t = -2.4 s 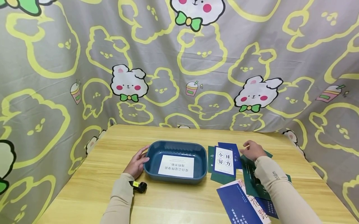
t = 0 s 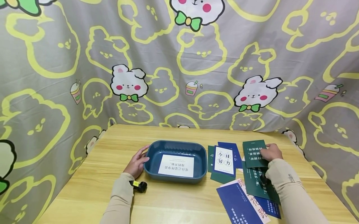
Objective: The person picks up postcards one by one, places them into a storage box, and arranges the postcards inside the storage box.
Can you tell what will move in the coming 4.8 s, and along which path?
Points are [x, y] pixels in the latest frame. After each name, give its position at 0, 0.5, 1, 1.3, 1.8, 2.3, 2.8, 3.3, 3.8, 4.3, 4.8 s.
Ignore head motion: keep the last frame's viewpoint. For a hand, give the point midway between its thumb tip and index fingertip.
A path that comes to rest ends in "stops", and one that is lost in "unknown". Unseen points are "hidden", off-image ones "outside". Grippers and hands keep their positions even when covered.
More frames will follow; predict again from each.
small green postcard with white text: [255, 154] [256, 153] [253, 151] [250, 149] [243, 148] [237, 148] [230, 147] [225, 146] [218, 146] [213, 146] [207, 145]
right hand: [268, 150] [268, 148] [265, 146] [262, 144] [254, 142] [247, 142] [240, 142] [235, 139] [226, 139] [219, 137] [212, 135]

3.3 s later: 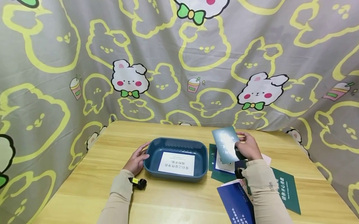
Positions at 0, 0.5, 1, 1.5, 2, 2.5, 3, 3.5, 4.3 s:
small green postcard with white text: [227, 145] [220, 146] [215, 145] [209, 144] [203, 142] [198, 143] [192, 145] [186, 148] [182, 153]
right hand: [238, 138] [228, 138] [221, 135] [214, 134] [207, 132] [202, 133] [196, 134] [189, 138] [184, 143]

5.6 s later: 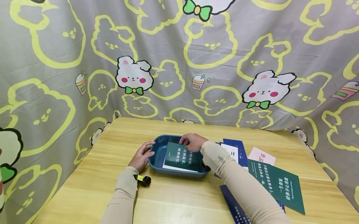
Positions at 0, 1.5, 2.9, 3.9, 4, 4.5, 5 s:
right hand: [182, 147] [182, 144] [212, 134] [235, 152] [236, 154] [236, 158] [239, 157]

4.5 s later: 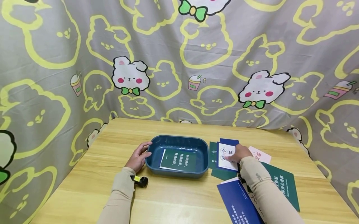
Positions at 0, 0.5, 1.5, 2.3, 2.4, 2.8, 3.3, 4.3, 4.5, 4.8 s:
white postcard with blue border: [228, 157] [230, 157] [234, 154] [233, 151] [233, 151] [233, 149] [231, 147] [226, 143] [224, 142] [222, 141]
right hand: [232, 158] [235, 156] [239, 153] [243, 147] [243, 147] [242, 145] [239, 142] [232, 135] [231, 134] [229, 132]

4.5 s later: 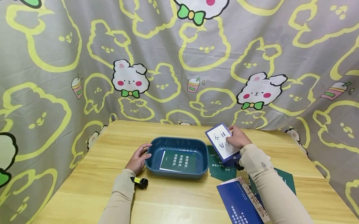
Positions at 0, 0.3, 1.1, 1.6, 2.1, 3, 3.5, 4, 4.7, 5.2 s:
white postcard with blue border: [223, 142] [221, 141] [212, 140] [204, 140] [196, 142] [186, 149] [183, 154] [180, 158] [178, 159] [178, 160]
right hand: [229, 135] [227, 133] [216, 131] [207, 131] [198, 133] [186, 141] [183, 144] [180, 149] [177, 150] [176, 148]

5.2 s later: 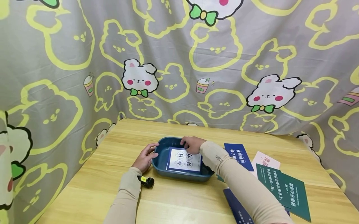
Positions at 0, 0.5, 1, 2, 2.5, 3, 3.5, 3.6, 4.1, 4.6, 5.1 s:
right hand: [183, 149] [185, 147] [187, 143] [202, 138] [211, 134] [219, 139] [228, 146] [231, 148] [239, 154] [240, 159] [242, 158]

